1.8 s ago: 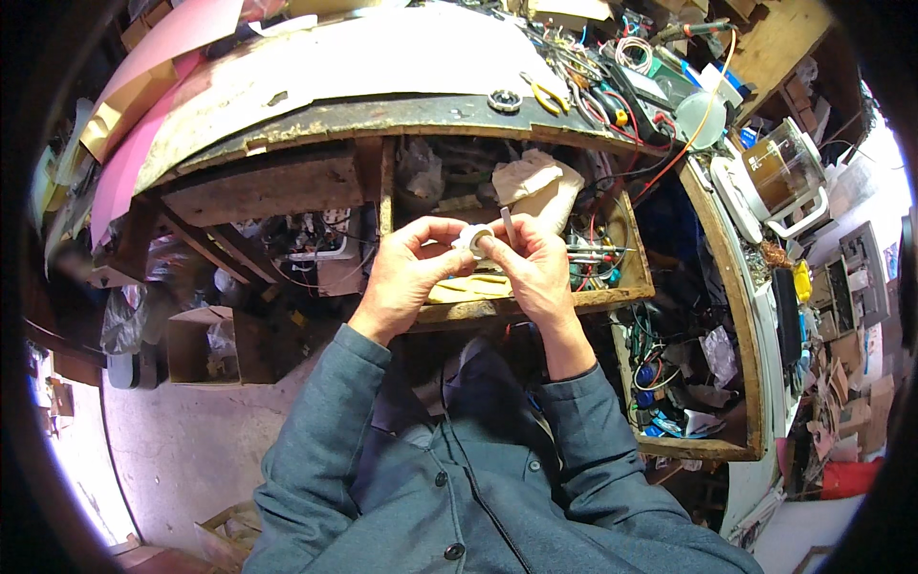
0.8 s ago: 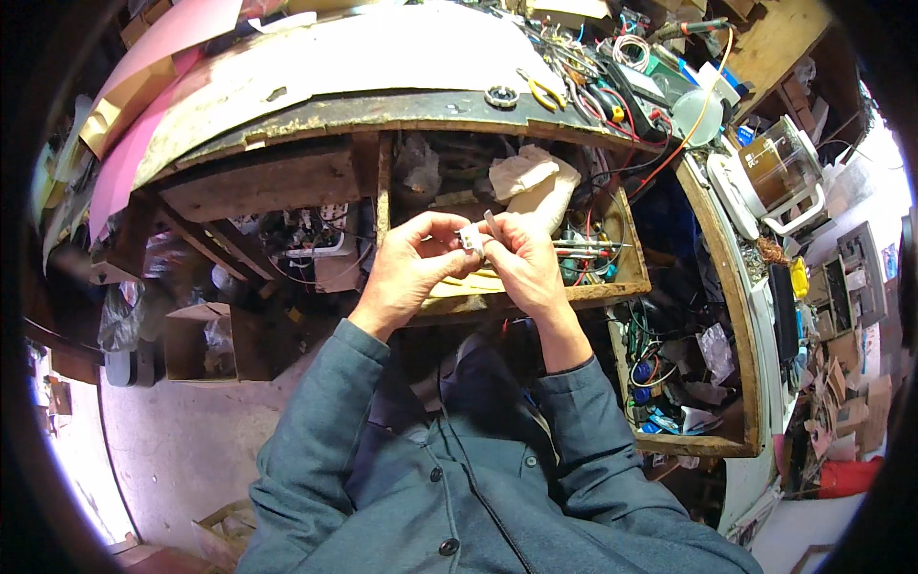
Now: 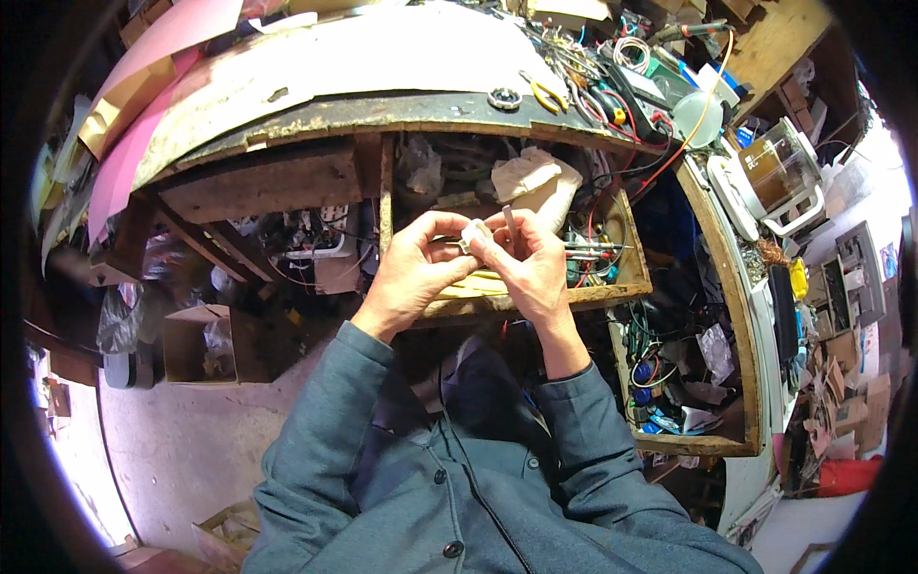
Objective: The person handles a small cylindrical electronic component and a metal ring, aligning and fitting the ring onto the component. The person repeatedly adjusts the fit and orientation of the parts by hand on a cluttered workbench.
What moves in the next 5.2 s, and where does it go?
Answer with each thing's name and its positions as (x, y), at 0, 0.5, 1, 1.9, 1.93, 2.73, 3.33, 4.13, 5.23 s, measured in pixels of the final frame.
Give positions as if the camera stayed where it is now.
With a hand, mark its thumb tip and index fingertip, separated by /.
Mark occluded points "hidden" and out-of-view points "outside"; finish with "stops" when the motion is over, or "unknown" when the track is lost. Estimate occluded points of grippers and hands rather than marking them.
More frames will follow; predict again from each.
white cylindrical plastic component: (473, 237) (472, 233) (472, 232) (467, 235) (467, 235) (469, 235) (469, 235) (466, 240) (445, 229)
metal tweezers: (509, 225) (511, 224) (511, 224) (506, 223) (506, 224) (509, 222) (510, 224) (506, 226) (487, 236)
left hand: (475, 256)/(471, 228) (471, 253)/(465, 222) (468, 252)/(465, 222) (458, 235)/(462, 220) (457, 235)/(463, 220) (459, 239)/(464, 224) (458, 239)/(466, 222) (461, 242)/(468, 228) (449, 225)/(452, 216)
right hand: (476, 238)/(488, 234) (482, 237)/(480, 218) (486, 239)/(485, 218) (487, 237)/(482, 220) (487, 236)/(482, 220) (489, 233)/(483, 222) (491, 232)/(481, 221) (486, 239)/(480, 225) (512, 237)/(513, 236)

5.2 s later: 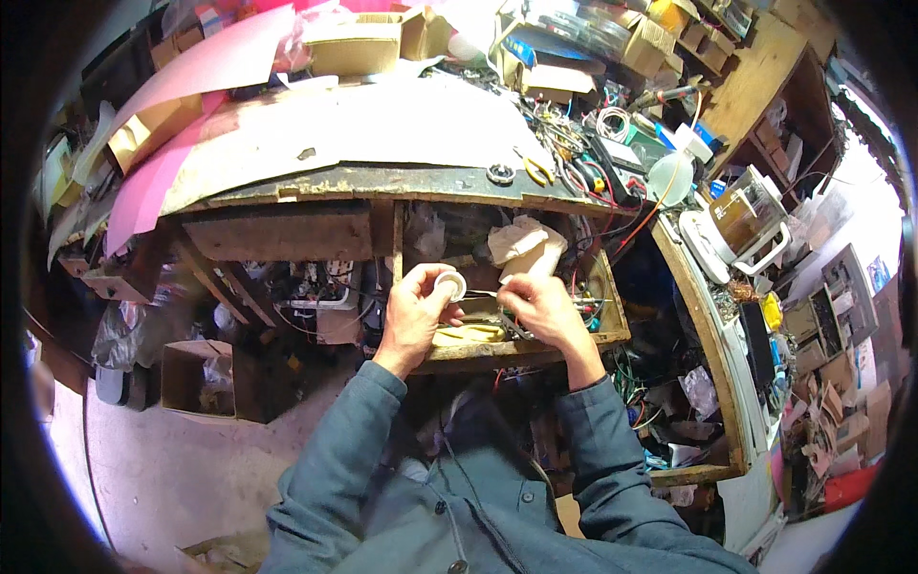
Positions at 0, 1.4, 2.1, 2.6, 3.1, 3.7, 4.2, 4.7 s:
white cylindrical plastic component: (449, 286) (444, 268) (453, 278) (448, 271) (444, 276) (439, 272) stops
metal ring with black center: (499, 174) (501, 233) (480, 264) stops
left hand: (453, 282)/(455, 275) (445, 273)/(441, 260) (447, 280)/(450, 260) (452, 290)/(445, 254) (453, 288)/(445, 255) (445, 283)/(438, 260) (427, 277)/(425, 256) (442, 290)/(434, 257)
right hand: (506, 295)/(507, 294) (497, 243)/(508, 220) (491, 264)/(492, 255) (501, 258)/(495, 256) (495, 262)/(485, 259) stops

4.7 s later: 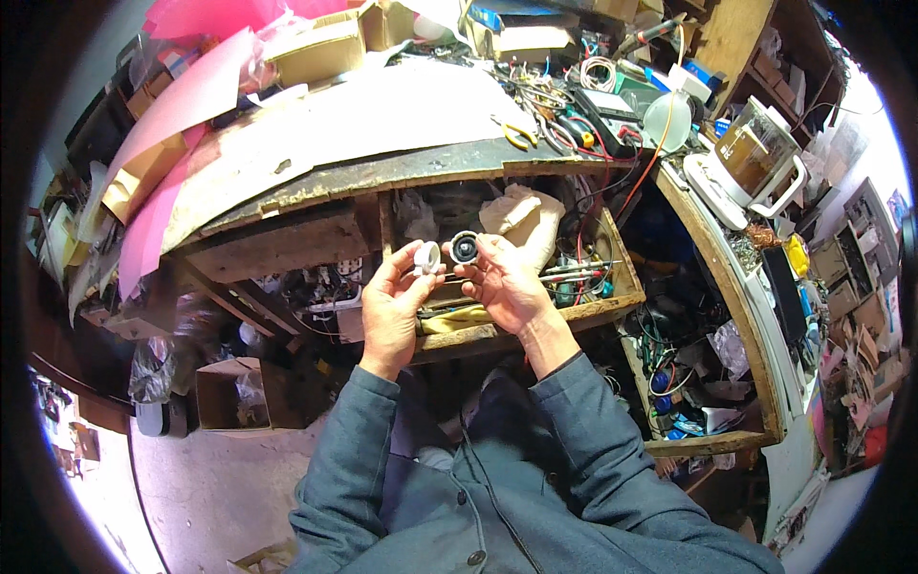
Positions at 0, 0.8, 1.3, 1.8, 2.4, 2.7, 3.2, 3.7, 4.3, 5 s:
left hand: (432, 276)/(421, 244) (417, 254)/(418, 236) (433, 272)/(416, 237) (435, 274)/(424, 241) (444, 275)/(422, 236) (447, 265)/(423, 226) (433, 252)/(423, 229) (417, 248)/(421, 235) stops
right hand: (486, 238)/(476, 242) (480, 240)/(473, 241) (481, 241)/(474, 244) (482, 239)/(478, 245) (481, 239)/(474, 246) (480, 236)/(466, 243) (482, 238)/(466, 245) (480, 240)/(467, 245) (468, 244)/(459, 238) (460, 245)/(453, 241)

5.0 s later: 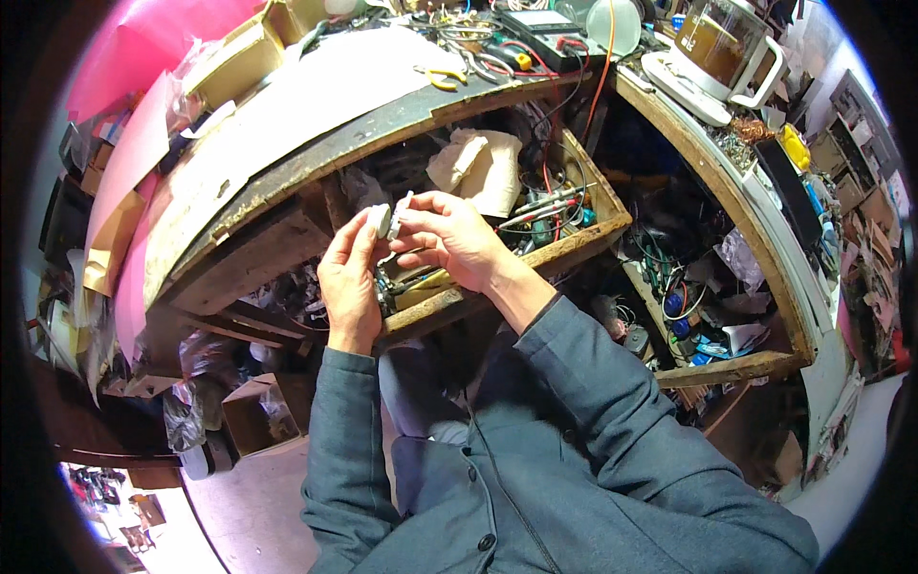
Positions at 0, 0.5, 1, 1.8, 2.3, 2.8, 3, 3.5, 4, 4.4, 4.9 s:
white cylindrical plastic component: (380, 221) (384, 221) (386, 223) (390, 219) (393, 219) (393, 224) (392, 228) (382, 227) (369, 226) (357, 231) (348, 248)
left hand: (370, 228)/(372, 212) (377, 230)/(376, 213) (379, 234)/(376, 217) (385, 236)/(378, 217) (395, 242)/(379, 217) (396, 244)/(379, 218) (395, 243)/(378, 217) (386, 235)/(377, 214) (367, 232)/(367, 214) (356, 251)/(350, 218) (326, 238)/(354, 232)

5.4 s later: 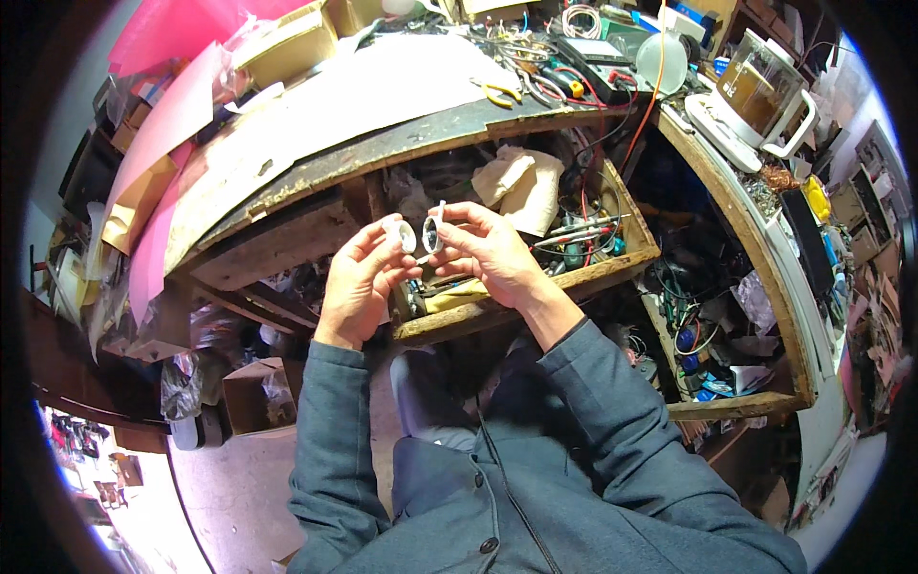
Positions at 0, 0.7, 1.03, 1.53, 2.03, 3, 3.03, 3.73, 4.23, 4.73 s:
white cylindrical plastic component: (400, 237) (410, 235) (412, 235) (411, 238) (412, 239) (417, 241) (417, 242) (422, 244) (426, 236) (433, 236)
left hand: (396, 238)/(401, 219) (407, 249)/(410, 224) (411, 251)/(414, 225) (410, 253)/(412, 227) (414, 259)/(411, 229) (420, 261)/(414, 230) (420, 262)/(413, 231) (417, 263)/(416, 230) (427, 263)/(393, 210) (436, 256)/(427, 234)
right hand: (444, 227)/(434, 215) (436, 236)/(431, 219) (435, 238)/(431, 220) (433, 242)/(430, 226) (431, 244)/(429, 227) (431, 257)/(428, 223) (431, 258)/(427, 223) (434, 265)/(429, 221) (440, 242)/(436, 216) (455, 234)/(438, 221)

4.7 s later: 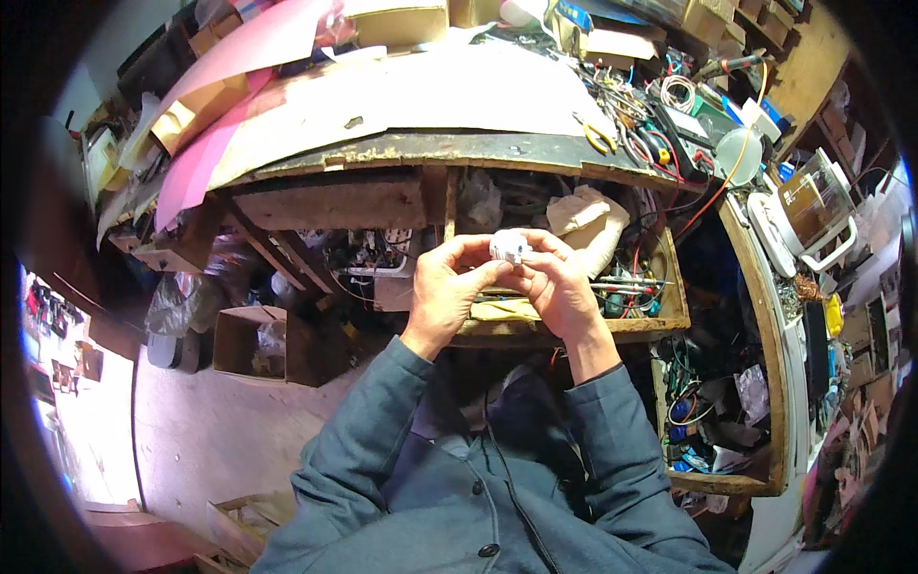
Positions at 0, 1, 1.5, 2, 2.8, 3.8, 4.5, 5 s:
white cylindrical plastic component: (506, 247) (484, 264) (495, 271) (502, 273) (494, 281) (478, 255) (504, 263) (508, 264)
metal ring with black center: (518, 251) (492, 272) (502, 277) (502, 280) (502, 285) (485, 261) hidden hidden
left hand: (504, 266)/(499, 243) (475, 271)/(479, 253) (486, 284)/(483, 263) (492, 286)/(489, 264) (491, 298)/(491, 273) (469, 263)/(481, 253) (525, 285)/(514, 229) (540, 273)/(535, 237)
right hand: (529, 252)/(513, 234) (495, 280)/(495, 244) (495, 284)/(501, 261) (503, 285)/(507, 266) (495, 291)/(496, 268) (491, 277)/(492, 253) (516, 269)/(497, 251) (518, 274)/(502, 260)

